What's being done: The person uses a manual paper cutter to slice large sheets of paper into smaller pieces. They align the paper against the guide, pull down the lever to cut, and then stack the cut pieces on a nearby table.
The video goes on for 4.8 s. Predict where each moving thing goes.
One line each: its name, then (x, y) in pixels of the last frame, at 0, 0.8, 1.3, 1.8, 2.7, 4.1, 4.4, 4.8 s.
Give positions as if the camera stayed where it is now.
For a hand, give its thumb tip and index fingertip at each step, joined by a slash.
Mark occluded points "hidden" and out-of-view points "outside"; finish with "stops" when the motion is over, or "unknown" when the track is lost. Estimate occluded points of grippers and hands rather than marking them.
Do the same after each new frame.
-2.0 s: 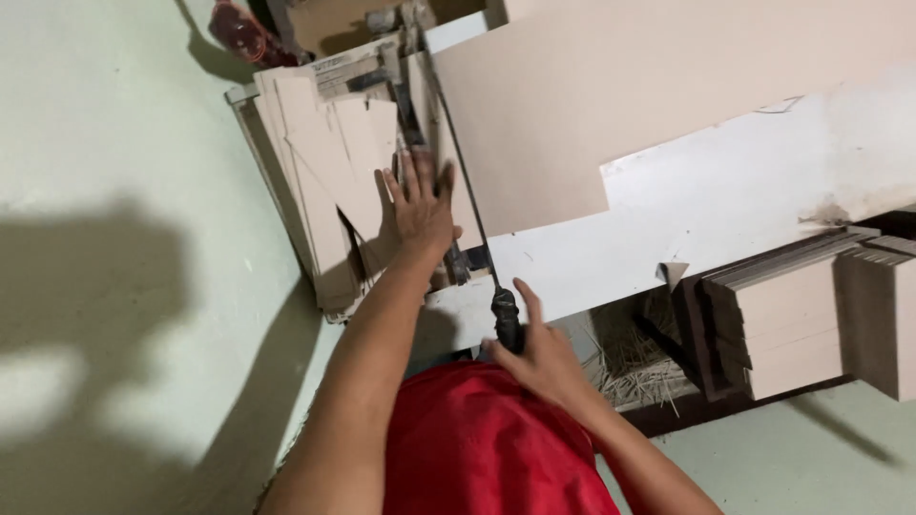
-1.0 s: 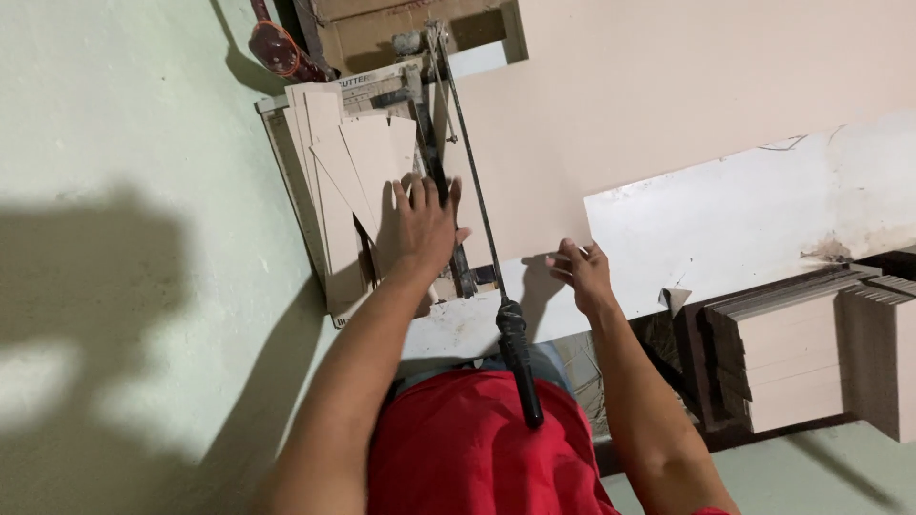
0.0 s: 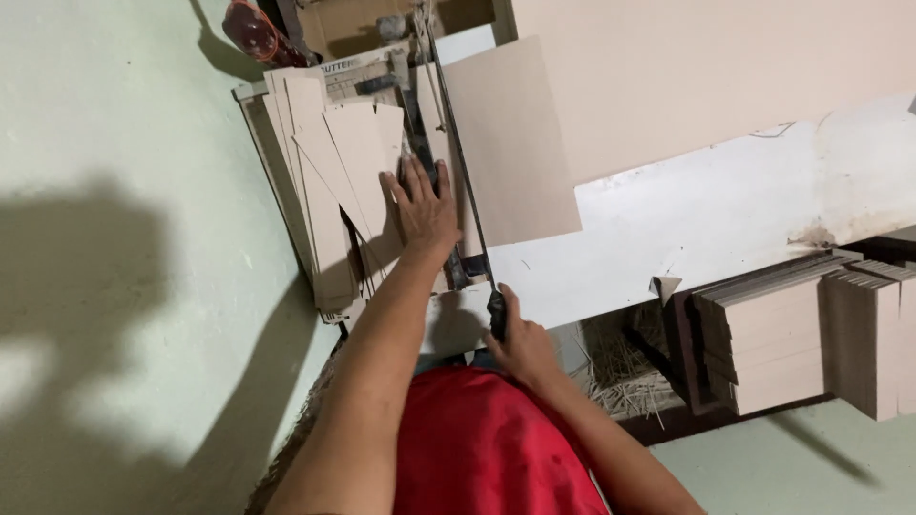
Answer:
small beige cardboard sheet: (504, 143) (513, 175) (490, 157) (498, 150) (504, 145) (489, 159) stops
left hand: (458, 238)/(442, 166) (432, 246)/(430, 224) (476, 244)/(431, 178) (459, 248)/(442, 172) (425, 271)/(431, 267) (459, 244)/(443, 179) (482, 249)/(486, 237) (423, 273)/(422, 273)
right hand: (484, 333)/(503, 286) (571, 243)/(577, 215) (540, 235)/(556, 208) (491, 321)/(502, 283) (555, 229)/(555, 213) (493, 334)/(507, 285) (513, 273)/(514, 264) (495, 240)/(528, 195)

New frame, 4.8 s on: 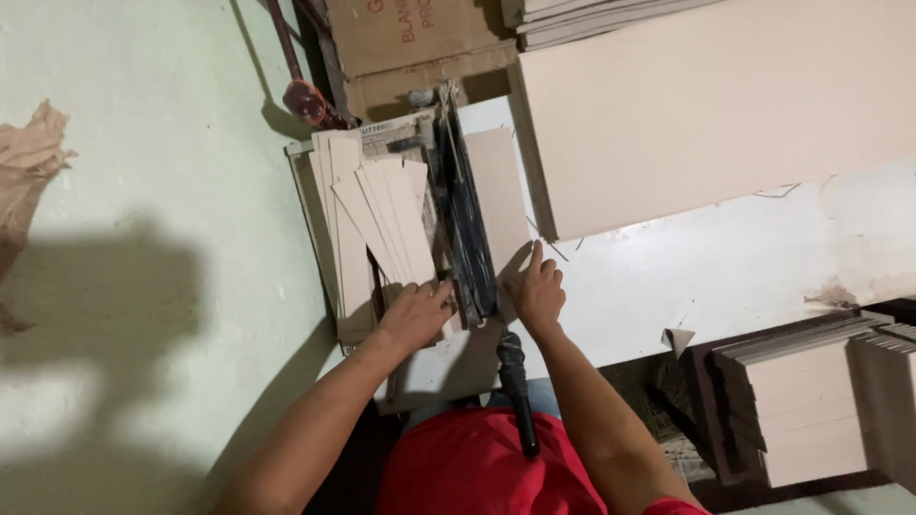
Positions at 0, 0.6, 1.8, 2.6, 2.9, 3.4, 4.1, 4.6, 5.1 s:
small beige cardboard sheet: (499, 207) (509, 219) (490, 208) (489, 196) (488, 193) (506, 224) (470, 221) (475, 224) (470, 217)
left hand: (437, 313)/(437, 312) (466, 275)/(464, 254) (471, 284)/(458, 221) (446, 321)/(449, 317) (452, 317)/(455, 303) (454, 306)/(454, 295) (474, 278)/(461, 224) (459, 279)/(458, 217) (475, 278)/(470, 224)
right hand: (507, 284)/(539, 244) (541, 277)/(543, 263) (506, 366)/(512, 324) (491, 250)/(520, 232) (489, 236)/(514, 224) (519, 246)/(523, 243) (494, 242)/(489, 237) (481, 378)/(515, 317) (493, 381)/(522, 330)

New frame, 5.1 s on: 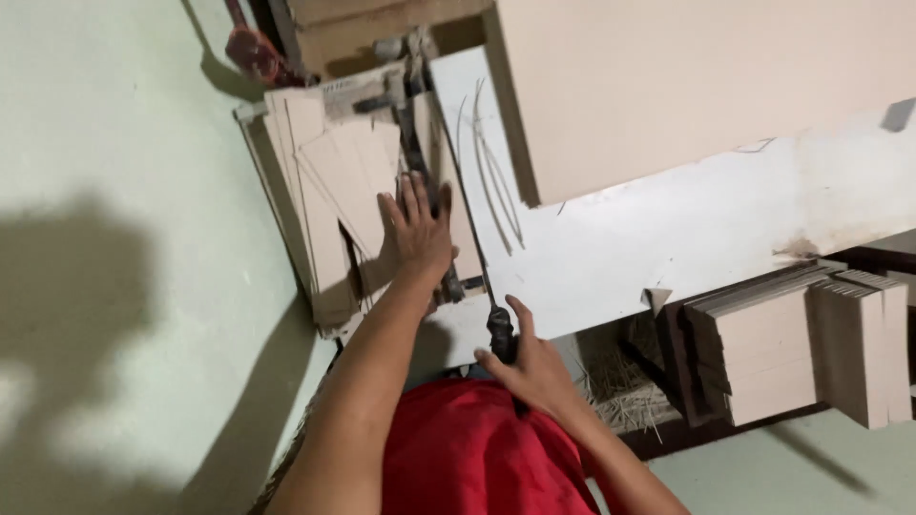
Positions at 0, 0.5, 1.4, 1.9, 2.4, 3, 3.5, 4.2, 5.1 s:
small beige cardboard sheet: (449, 186) (420, 204) hidden hidden hidden hidden hidden hidden hidden
bundle of beige cardboard strips: (336, 197) (336, 197) (356, 215) (338, 217) (338, 217) (338, 217) (358, 213) (366, 199) (401, 188)
thin cardboard trimmings: (491, 172) (491, 172) (492, 178) (476, 141) (586, 336) hidden hidden hidden hidden
left hand: (457, 251)/(450, 194) (460, 278)/(462, 274) (367, 247)/(311, 215) (407, 389)/(380, 363) (411, 376)/(401, 355) (407, 369)/(398, 349) (348, 274)/(299, 259) (343, 232)/(309, 230) (343, 234)/(314, 225)
right hand: (483, 358)/(510, 303) (495, 361)/(503, 309) (503, 236)/(512, 226) (496, 191)/(496, 174) (599, 378)/(599, 375) (629, 414)/(641, 395) (399, 252)/(408, 210) (344, 219)/(384, 221) (351, 199)/(390, 188)

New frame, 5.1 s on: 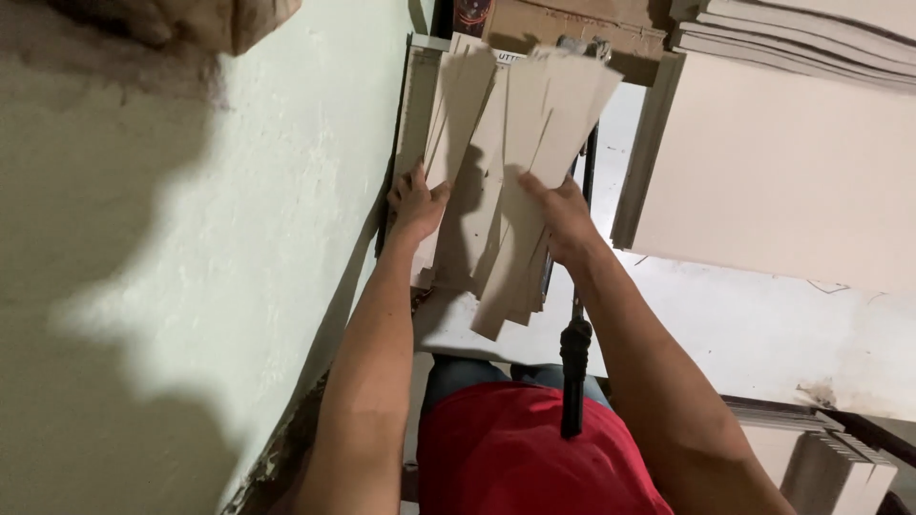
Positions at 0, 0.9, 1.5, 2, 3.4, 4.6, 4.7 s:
bundle of beige cardboard strips: (508, 172) (451, 165) (459, 176) (471, 192) (739, 384) (673, 280) (683, 287)
left hand: (445, 187)/(417, 166) (453, 151)/(410, 157) (464, 138)/(426, 163) (443, 190)/(453, 193) outside/(803, 401) (696, 323)/(762, 294) (696, 323)/(761, 296)
right hand: (509, 159)/(529, 167) (488, 161)/(490, 171) (512, 137)/(492, 173) (550, 205)/(550, 190) (795, 510)/(785, 463) (771, 366)/(815, 351) (764, 358)/(812, 339)

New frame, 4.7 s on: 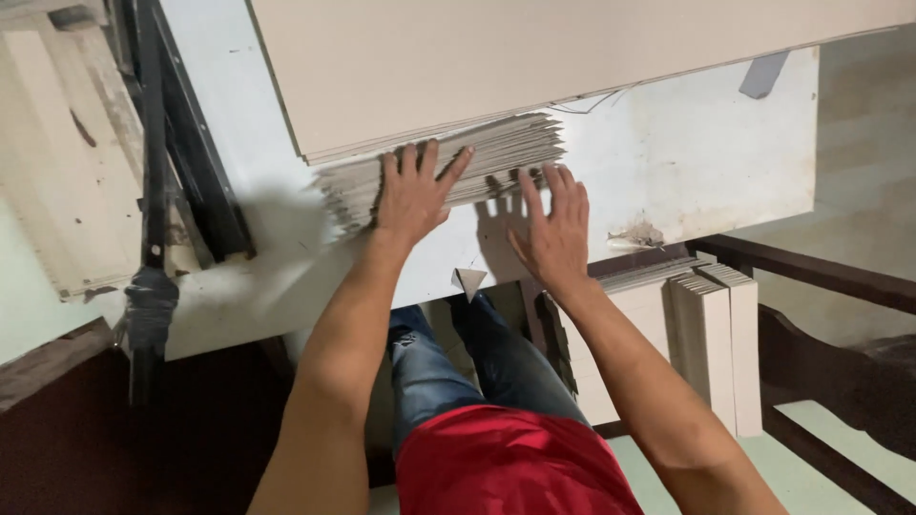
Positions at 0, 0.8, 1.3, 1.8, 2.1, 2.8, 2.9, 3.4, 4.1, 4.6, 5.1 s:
bundle of beige cardboard strips: (441, 172) (449, 186) (449, 179) (448, 188) (449, 191) (463, 270) (460, 259) (428, 243) (491, 216) (464, 194) (467, 191)
left hand: (443, 208)/(469, 145) (451, 222)/(462, 159) (459, 220)/(449, 156) (454, 228)/(452, 156) (465, 229)/(454, 154) (476, 336)/(440, 185) (472, 334)/(430, 182) (483, 309)/(448, 159) (482, 257)/(481, 166) (454, 234)/(457, 164) (461, 231)/(451, 163)
right hand: (511, 217)/(523, 172) (455, 224)/(471, 170) (443, 214)/(463, 152) (446, 214)/(462, 155) (506, 239)/(535, 202) (431, 361)/(524, 204) (421, 385)/(533, 212) (355, 287)/(430, 157) (444, 250)/(487, 149) (539, 231)/(578, 173) (453, 230)/(457, 166)

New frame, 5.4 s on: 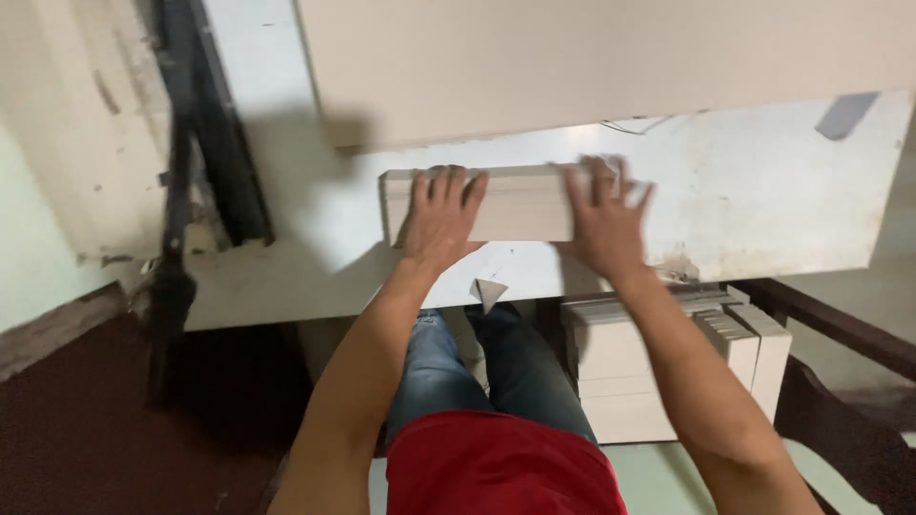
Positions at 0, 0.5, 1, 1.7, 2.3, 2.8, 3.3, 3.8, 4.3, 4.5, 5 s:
bundle of beige cardboard strips: (494, 205) (546, 292) (519, 244) (500, 223) (534, 295) (522, 416) (591, 508) (643, 467) (679, 411) (688, 413) (690, 407)
left hand: (483, 240)/(485, 173) (524, 301)/(514, 213) (464, 265)/(468, 193) (459, 247)/(471, 182) (482, 269)/(546, 268) (494, 410)/(536, 450) (566, 370)/(575, 296) (676, 398)/(639, 345) (736, 377)/(689, 328) (737, 375)/(692, 326) (746, 374)/(700, 325)
right hand: (555, 246)/(560, 169) (549, 371)/(546, 309) (600, 305)/(608, 210) (467, 254)/(493, 188) (695, 409)/(643, 367) outside/(566, 454) outside outside (669, 463)/(674, 452) (682, 465)/(686, 456) (687, 456)/(689, 451)

